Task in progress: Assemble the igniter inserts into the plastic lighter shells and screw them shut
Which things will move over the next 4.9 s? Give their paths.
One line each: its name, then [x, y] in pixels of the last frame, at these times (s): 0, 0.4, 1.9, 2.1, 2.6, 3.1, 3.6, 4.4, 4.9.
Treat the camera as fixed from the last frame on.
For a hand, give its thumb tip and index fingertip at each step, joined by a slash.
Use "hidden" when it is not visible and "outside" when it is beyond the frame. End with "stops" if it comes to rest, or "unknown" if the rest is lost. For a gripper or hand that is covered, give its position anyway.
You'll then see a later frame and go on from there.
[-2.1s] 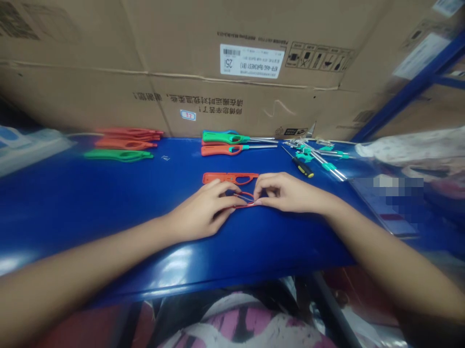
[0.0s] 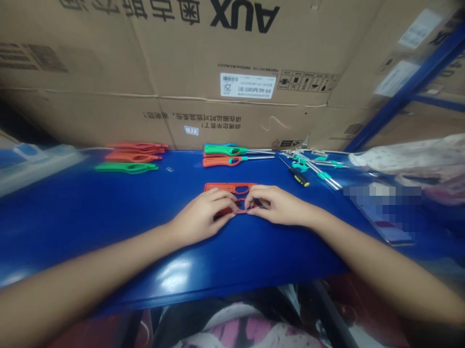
green plastic trigger: hidden hidden [265, 186] [263, 189] [264, 195] [254, 197] [245, 206] [239, 208] [242, 210]
left hand: [234, 214]/[239, 215] [232, 214]/[239, 214] [231, 205]/[235, 206] [233, 209]/[235, 205] [234, 213]/[237, 206] [235, 212]/[237, 206] [235, 215]/[237, 208] [235, 217]/[235, 209] [238, 217]/[242, 211]
right hand: [251, 212]/[247, 211] [254, 218]/[248, 219] [265, 180]/[266, 176] [261, 189]/[266, 185] [267, 200]/[267, 194] [261, 199]/[259, 201] [255, 207]/[251, 211] [251, 212]/[248, 217] [255, 215]/[252, 215]

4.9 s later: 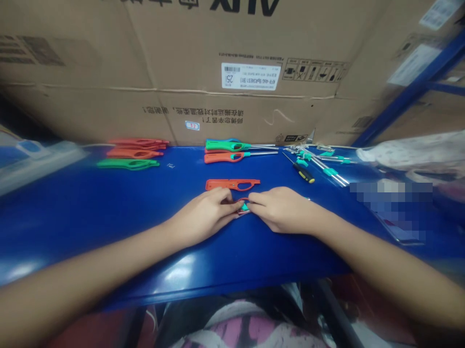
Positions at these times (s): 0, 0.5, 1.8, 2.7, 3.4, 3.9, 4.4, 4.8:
metal nozzle tube with green tip: hidden hidden hidden [268, 204] [284, 201] stops
left hand: [240, 215]/[244, 208] [240, 215]/[243, 210] [237, 213]/[246, 209] [236, 212]/[239, 211] [235, 209]/[236, 210] [236, 212]/[239, 211] [236, 214]/[241, 211] [236, 187]/[239, 169]
right hand: [258, 212]/[254, 212] [253, 208]/[254, 211] [257, 210]/[255, 210] [260, 190]/[252, 188] [313, 153]/[309, 147] [301, 145]/[304, 141] [299, 147]/[300, 145] [278, 151]/[276, 147]

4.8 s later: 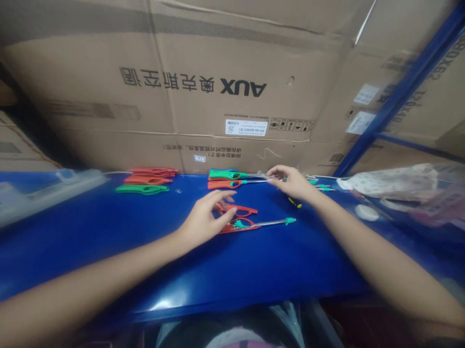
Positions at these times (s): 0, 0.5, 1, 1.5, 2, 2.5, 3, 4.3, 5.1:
metal nozzle tube with green tip: [275, 222] [290, 219] [284, 221] [287, 218] [288, 222] [290, 227] [290, 227] [288, 226] [287, 224]
clear igniter gas insert: [262, 176] [230, 210] [223, 221] [222, 223] [223, 216] [222, 219] [223, 221] [227, 226] [227, 224]
left hand: [236, 209]/[238, 195] [230, 215]/[232, 215] [229, 226]/[228, 221] [229, 227]/[228, 222] [225, 214]/[226, 220] [226, 222]/[230, 221] [228, 223]/[231, 222] [231, 228]/[236, 227] [234, 226]/[237, 225]
right hand: [268, 180]/[268, 177] [243, 228]/[240, 216] [239, 232]/[237, 229] [237, 226]/[243, 222] [236, 224]/[237, 226] [233, 222]/[236, 225] [234, 223]/[237, 226] [235, 225]/[236, 229] [234, 222]/[238, 225]

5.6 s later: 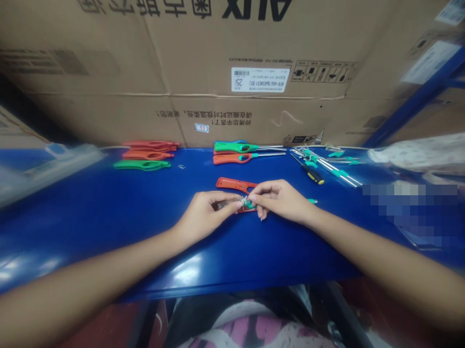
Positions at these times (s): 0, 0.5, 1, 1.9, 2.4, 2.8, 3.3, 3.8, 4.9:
left hand: [243, 205]/[245, 201] [243, 204]/[248, 202] [242, 203]/[247, 202] [238, 202]/[244, 200] [236, 209]/[234, 207] [231, 210]/[236, 208] [225, 209]/[230, 208] [228, 208]/[231, 206] [231, 212]/[234, 209]
right hand: [245, 198]/[250, 202] [244, 201]/[249, 202] [244, 200]/[249, 203] [249, 199]/[248, 202] [255, 203]/[249, 200] [252, 209]/[240, 201] [251, 212]/[240, 205] [251, 209]/[240, 205] [253, 210]/[252, 206]

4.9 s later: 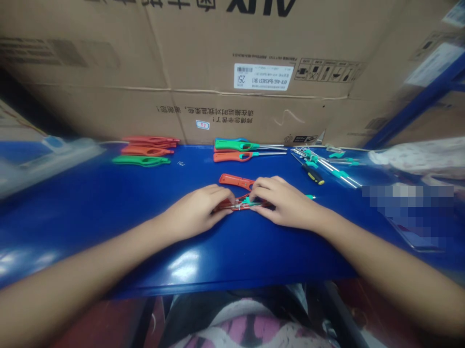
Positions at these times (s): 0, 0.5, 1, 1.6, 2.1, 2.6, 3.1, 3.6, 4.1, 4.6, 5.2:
orange lighter shell cover half: [240, 182] [240, 182] [240, 182] [240, 182] [240, 182] [243, 182] [245, 183] [243, 187] [239, 200] [239, 201] [237, 198]
metal nozzle tube with green tip: [308, 197] [306, 197] [309, 197] hidden hidden [267, 203] [271, 202] [276, 202] [292, 201] [307, 200] [305, 192]
left hand: [230, 210]/[234, 207] [231, 209]/[232, 207] [226, 210]/[229, 208] [225, 209]/[227, 208] [225, 209]/[241, 209] [227, 208]/[241, 208] [230, 209]/[244, 207] [227, 194]/[235, 181] [228, 207]/[228, 199] [224, 209]/[225, 203] [221, 208]/[227, 199]
right hand: [253, 208]/[252, 205] [252, 206]/[254, 206] [254, 203]/[255, 206] [258, 201]/[258, 202] [259, 201]/[257, 203] [261, 193]/[257, 193] [264, 191]/[262, 192] [261, 183]/[255, 181] [251, 207]/[245, 194] [249, 209]/[242, 196] [253, 205]/[248, 195]

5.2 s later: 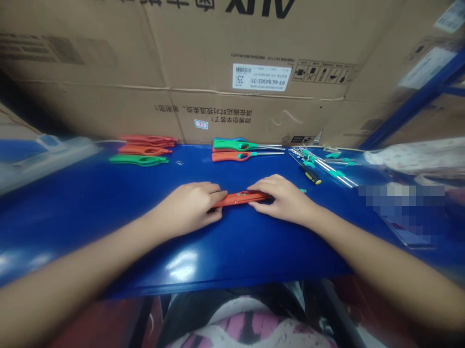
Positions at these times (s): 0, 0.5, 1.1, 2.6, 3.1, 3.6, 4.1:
orange lighter shell base half: [235, 201] [236, 199] [237, 189] [234, 196] [234, 196] [235, 193] [226, 180]
orange lighter shell cover half: [235, 196] [236, 196] [237, 186] [234, 192] [234, 193] [235, 190] [226, 177]
metal nozzle tube with green tip: [302, 191] [305, 193] hidden [311, 186] [309, 187] [307, 181] [270, 173]
left hand: [220, 207]/[225, 198] [226, 204]/[221, 204] [221, 194]/[220, 191] [229, 205]/[229, 202] [229, 204]/[232, 195] [226, 201]/[232, 191] [219, 188]/[222, 180]
right hand: [251, 204]/[246, 194] [252, 201]/[252, 200] [259, 191]/[263, 189] [255, 197]/[252, 192] [256, 194]/[255, 194] [259, 190]/[259, 193] [284, 178]/[287, 169]

